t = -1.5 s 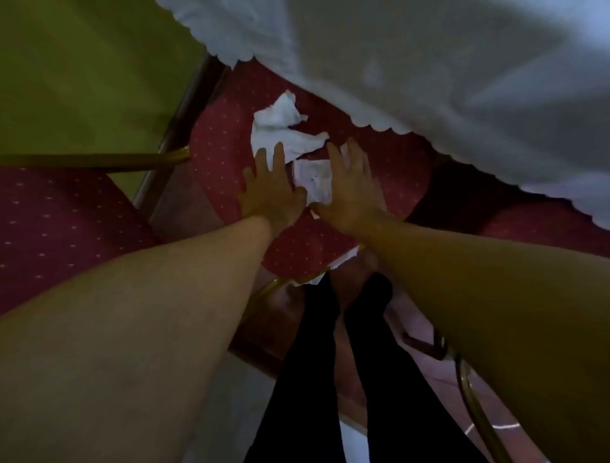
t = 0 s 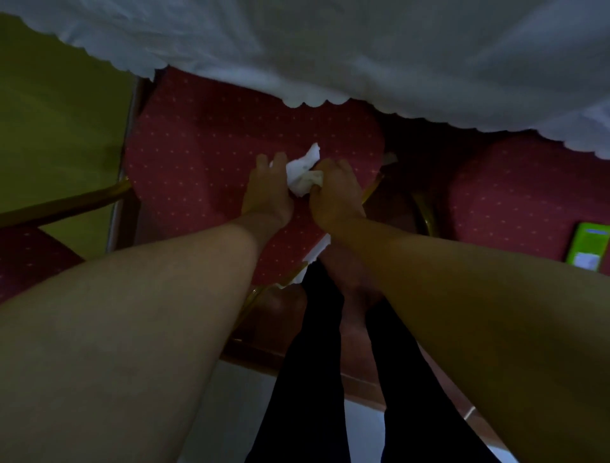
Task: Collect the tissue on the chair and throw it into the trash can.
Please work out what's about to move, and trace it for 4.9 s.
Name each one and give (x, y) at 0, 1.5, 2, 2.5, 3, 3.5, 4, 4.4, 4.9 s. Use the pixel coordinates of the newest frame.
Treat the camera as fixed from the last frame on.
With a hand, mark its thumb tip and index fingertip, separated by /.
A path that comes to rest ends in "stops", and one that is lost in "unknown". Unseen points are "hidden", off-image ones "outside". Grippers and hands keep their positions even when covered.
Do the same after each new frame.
crumpled white tissue bundle: (302, 173) outside (580, 274) (603, 261) outside hidden hidden hidden hidden
left hand: (282, 186)/(282, 161) (570, 263)/outside (552, 269)/(562, 234) (561, 260)/(569, 220) outside unknown
right hand: (323, 182)/(319, 169) (533, 288)/(572, 283) (525, 298)/(546, 286) (548, 284)/(570, 271) outside unknown

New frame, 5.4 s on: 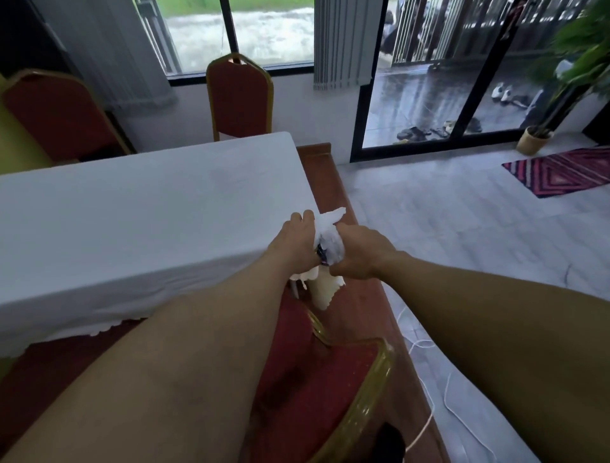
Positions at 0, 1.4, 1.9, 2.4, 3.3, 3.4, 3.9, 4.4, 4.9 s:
crumpled white tissue bundle: (329, 236) (356, 213) (336, 218) (337, 227) (325, 253) (325, 254) stops
left hand: (318, 249)/(308, 225) (373, 198)/(364, 184) (347, 189)/(343, 182) (343, 200)/(339, 193) (329, 233)/(318, 220) (329, 233)/(316, 220) (324, 228)/(313, 217) (328, 216)/(320, 213) (326, 159)/(320, 160)
right hand: (333, 268)/(329, 252) (384, 199)/(376, 192) (363, 190)/(357, 182) (357, 194)/(355, 190) (341, 226)/(342, 225) (338, 226)/(339, 225) (330, 227)/(332, 224) (329, 212)/(331, 210) (326, 157)/(329, 159)

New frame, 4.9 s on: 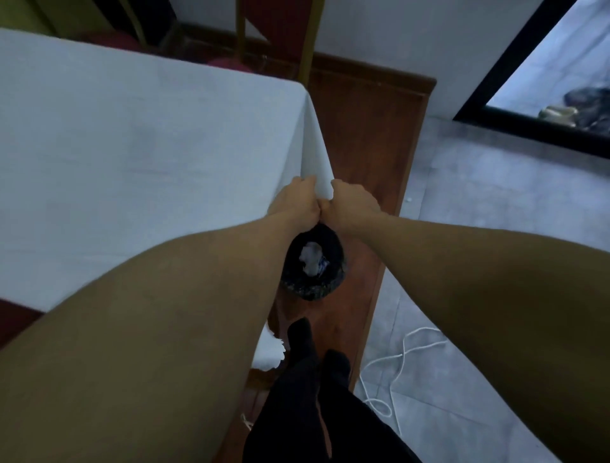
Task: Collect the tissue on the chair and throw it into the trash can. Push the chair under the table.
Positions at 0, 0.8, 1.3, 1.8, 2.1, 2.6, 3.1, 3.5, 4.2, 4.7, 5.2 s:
left hand: (318, 199)/(313, 189) (103, 215)/(84, 188) outside outside outside outside outside outside outside outside outside
right hand: (315, 198)/(331, 195) (119, 209)/(156, 168) outside outside outside outside outside outside outside outside outside

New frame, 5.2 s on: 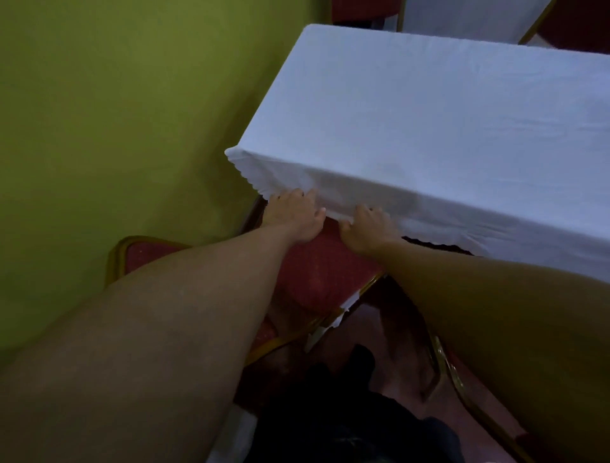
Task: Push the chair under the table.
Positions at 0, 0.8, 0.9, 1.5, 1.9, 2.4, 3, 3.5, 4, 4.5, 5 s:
red padded chair with gold frame: (310, 282) (310, 282) (288, 287) (287, 287) (301, 291) (319, 287) (327, 289) (333, 280) stops
left hand: (322, 207)/(311, 190) (225, 261)/(223, 245) (210, 268)/(210, 253) (199, 268)/(191, 248) (224, 293)/(210, 274) (260, 295)/(241, 283) (270, 303)/(248, 288) (320, 295)/(311, 268) (405, 291)/(392, 263) (536, 332)/(502, 294) (600, 360)/(557, 321)
right hand: (342, 219)/(360, 213) (251, 308)/(276, 312) (238, 311)/(266, 323) (236, 312)/(254, 332) (275, 328)/(297, 346) (322, 322)/(356, 340) (337, 328)/(365, 341) (340, 298)/(361, 304) (406, 291)/(426, 300) (547, 339)/(567, 329) outside

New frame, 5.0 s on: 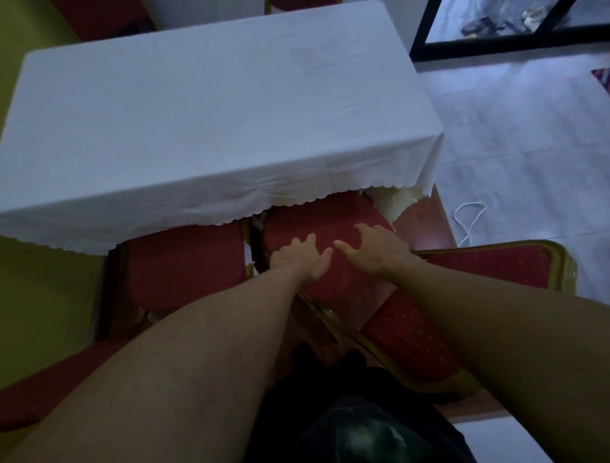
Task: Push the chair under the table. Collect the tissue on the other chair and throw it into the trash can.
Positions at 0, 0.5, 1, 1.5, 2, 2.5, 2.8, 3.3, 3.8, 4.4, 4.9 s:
red padded chair with gold frame: (376, 296) (376, 296) (378, 278) (375, 276) (346, 270) (326, 267) stops
left hand: (330, 246)/(310, 232) (370, 275)/(345, 271) (400, 320)/(375, 330) (391, 326)/(371, 336) (326, 310)/(307, 312) (289, 301)/(276, 305) (288, 302)/(275, 305) (322, 243)/(305, 228) (456, 151)/(433, 133) (555, 85)/(528, 59) outside
right hand: (334, 240)/(357, 225) (388, 240)/(401, 228) (432, 276)/(437, 260) (441, 278)/(464, 263) (391, 287)/(419, 286) (360, 286)/(394, 288) (363, 289)/(394, 289) (358, 244)/(379, 243) (493, 148)/(500, 145) outside/(606, 74) outside

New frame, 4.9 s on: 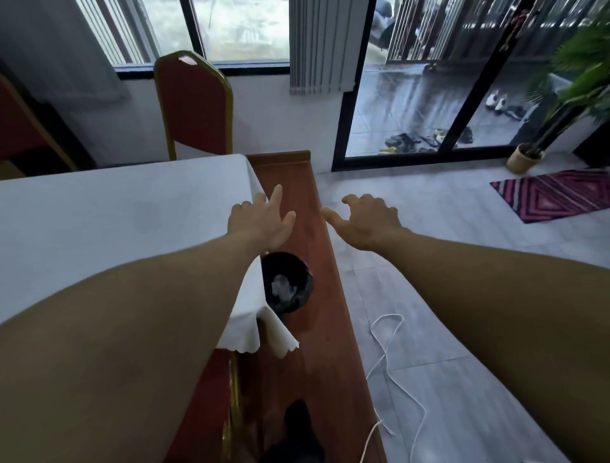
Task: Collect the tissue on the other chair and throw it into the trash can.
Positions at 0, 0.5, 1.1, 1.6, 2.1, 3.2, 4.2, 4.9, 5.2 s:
left hand: (293, 210)/(278, 183) (298, 157)/(279, 150) (307, 112)/(288, 111) (281, 65)/(265, 66) (245, 43)/(228, 44) (192, 13)/(177, 17) (128, 14)/(113, 21) (81, 22)/(67, 33) (59, 31)/(47, 44)
right hand: (324, 208)/(347, 203) (325, 151)/(342, 150) (330, 104)/(338, 107) (299, 60)/(305, 63) (256, 37)/(260, 39) (199, 11)/(202, 15) (133, 12)/(130, 19) (79, 14)/(74, 24) (53, 21)/(44, 32)

